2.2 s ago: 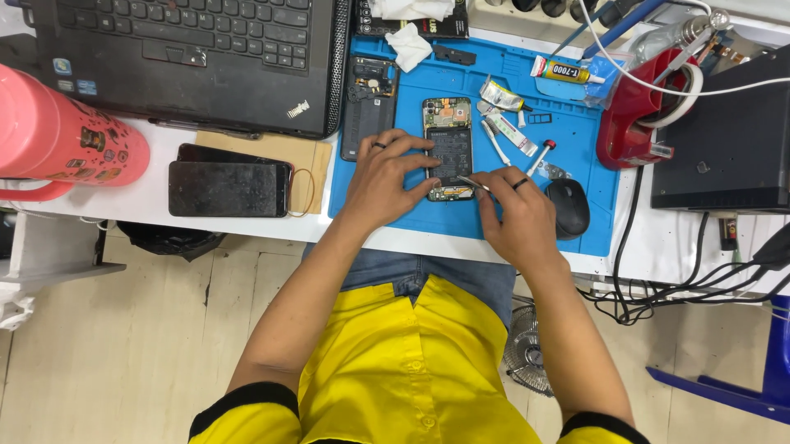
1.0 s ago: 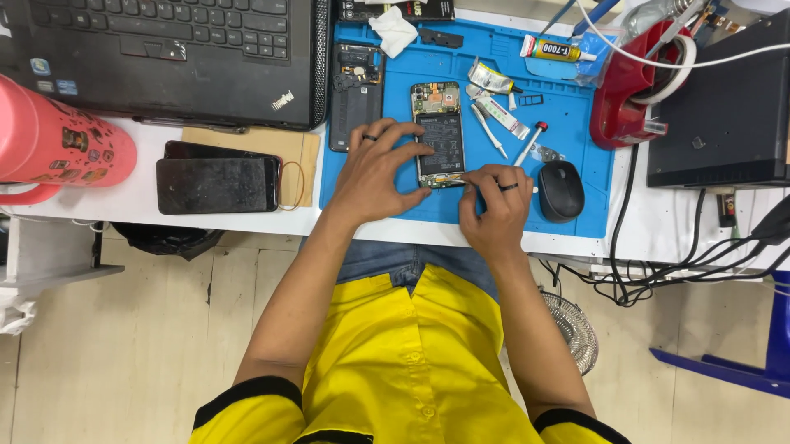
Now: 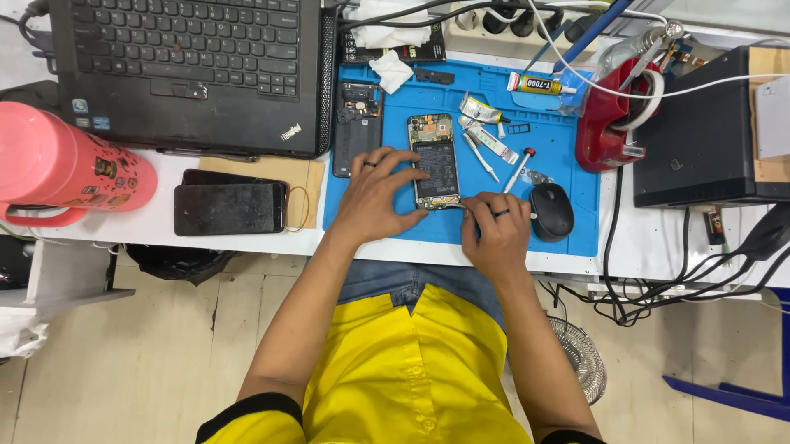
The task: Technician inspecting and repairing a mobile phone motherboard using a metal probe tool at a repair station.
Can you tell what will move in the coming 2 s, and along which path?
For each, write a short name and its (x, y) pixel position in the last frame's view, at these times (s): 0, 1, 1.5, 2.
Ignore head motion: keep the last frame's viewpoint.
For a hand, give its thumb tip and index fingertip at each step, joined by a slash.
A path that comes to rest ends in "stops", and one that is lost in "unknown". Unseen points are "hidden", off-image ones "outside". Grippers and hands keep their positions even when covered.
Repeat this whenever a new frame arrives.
metal tweezers: (489, 210) (479, 197) (485, 208) (485, 208)
right hand: (471, 206)/(464, 203) (475, 191)/(484, 182) unknown

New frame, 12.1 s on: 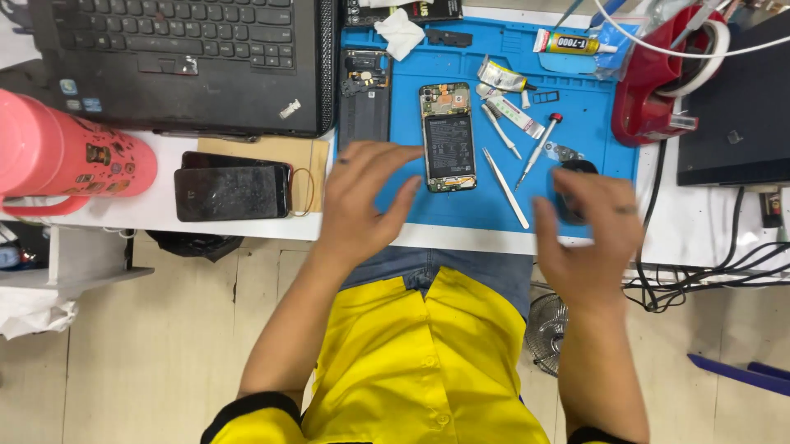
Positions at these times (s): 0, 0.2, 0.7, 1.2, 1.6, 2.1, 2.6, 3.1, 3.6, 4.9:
metal tweezers: (506, 189) (501, 180) (476, 184) (472, 189) (476, 190) (475, 186) (470, 201) (470, 203) (482, 208) (497, 192)
left hand: (412, 178)/(420, 156) (433, 179)/(439, 155) (435, 173)/(439, 163) (435, 174)/(439, 165) (435, 175)/(440, 167) (436, 193)/(439, 168) (434, 193)/(439, 168) (430, 196)/(439, 169) (438, 192)/(443, 167) (439, 193)/(442, 168)
right hand: (556, 209)/(574, 187) (505, 185)/(510, 166) (490, 192)/(477, 181) (496, 189)/(482, 186) (502, 192)/(486, 187) (501, 191)/(485, 185) (475, 207)/(471, 202) (472, 206)/(470, 203) (479, 209)/(475, 204) (494, 193)/(492, 185)

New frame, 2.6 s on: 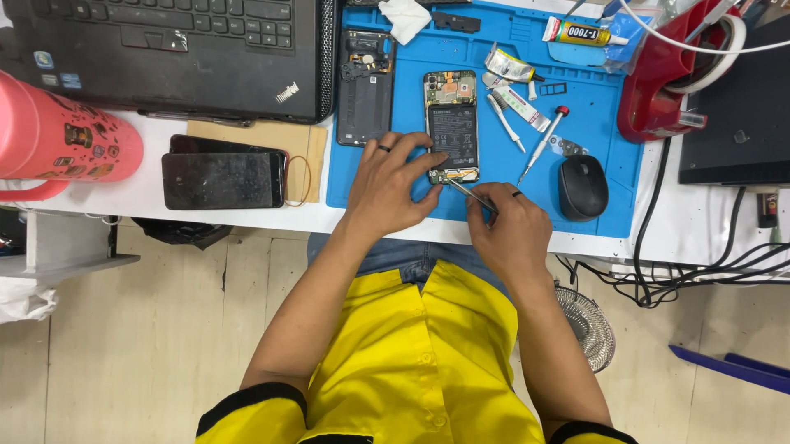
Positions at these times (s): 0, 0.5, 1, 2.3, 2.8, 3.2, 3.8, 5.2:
metal tweezers: (474, 196) (474, 198) (486, 204) (502, 188) (500, 162) (506, 170) stops
black computer mouse: (583, 186) (583, 186) (583, 186) (583, 186) (583, 186) (583, 186) (580, 188) (567, 197)
right hand: (479, 202)/(475, 197) (476, 201)/(474, 198) (483, 204)/(479, 199) (499, 188)/(498, 180) (499, 156)/(510, 149) outside (565, 183)/(604, 149) (554, 196)/(581, 161)

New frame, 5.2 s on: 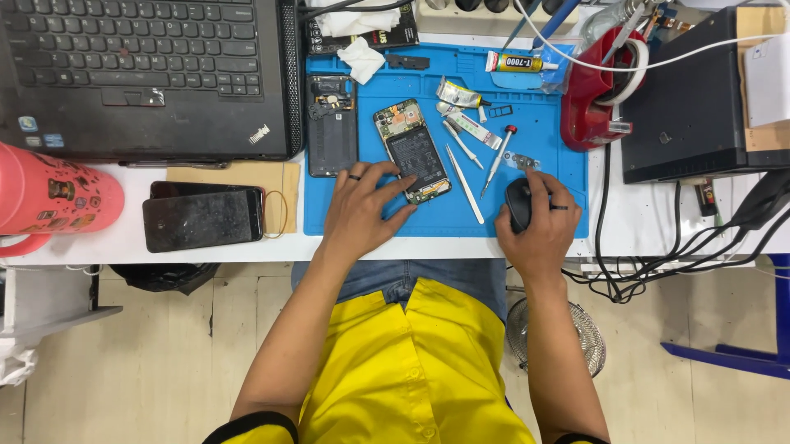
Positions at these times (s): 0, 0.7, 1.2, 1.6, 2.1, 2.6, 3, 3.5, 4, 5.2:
metal tweezers: (465, 185) (465, 185) (462, 182) (472, 177) (441, 194) (437, 189) (437, 189) (438, 195) (439, 193) (438, 215)
black computer mouse: (522, 205) (537, 194) stops
left hand: (411, 206)/(413, 182) (410, 205)/(412, 181) (409, 205)/(411, 181) (407, 203)/(409, 181) (406, 186)/(408, 179) (405, 187)/(408, 179) (405, 187)/(407, 180) (392, 190)/(406, 180) (401, 197)/(406, 178) (410, 204)/(407, 179)
right hand: (511, 205)/(529, 171) (522, 191)/(552, 162) (465, 192)/(471, 173) (481, 184)/(468, 168) (455, 198)/(439, 193) (450, 184)/(436, 184) (450, 185)/(435, 185) (455, 192)/(435, 190) (465, 191)/(441, 186) (430, 215)/(432, 209)

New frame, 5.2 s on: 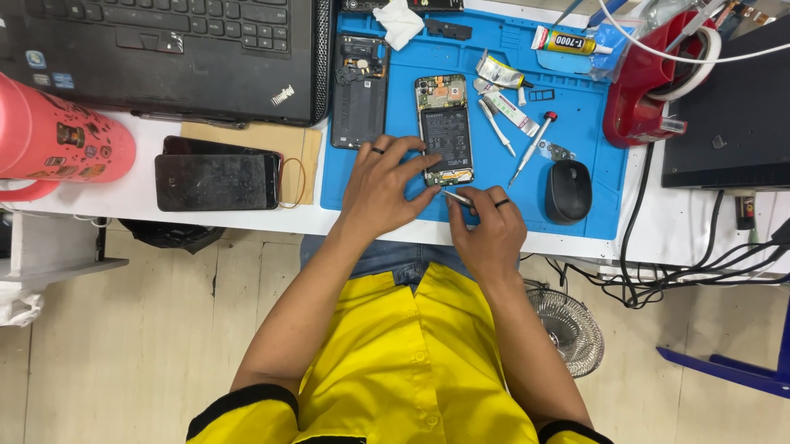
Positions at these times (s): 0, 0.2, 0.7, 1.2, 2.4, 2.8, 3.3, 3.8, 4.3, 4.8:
metal tweezers: (464, 201) (454, 197) (477, 191) (471, 199) (469, 181) (469, 184) (494, 185) (499, 203) (478, 201) (474, 200)
small charging circuit board: (447, 180) (447, 180) (447, 180) (447, 180) (447, 180) (438, 179) (490, 165) (490, 165) (490, 165) (484, 151)
left hand: (436, 187)/(437, 160) (433, 188)/(437, 161) (434, 185)/(438, 159) (435, 190)/(437, 161) (432, 188)/(436, 161) (432, 188)/(436, 160) (414, 170)/(431, 146) (424, 175)/(431, 158) (424, 170)/(430, 155) (425, 160)/(434, 148)
right hand: (455, 200)/(458, 194) (451, 196)/(452, 193) (480, 196)/(479, 192) (461, 197)/(462, 180) (457, 188)/(457, 180) (460, 186)/(458, 181) (502, 186)/(499, 180) (505, 212)/(497, 196) (486, 201)/(478, 187) (493, 161)/(493, 160)

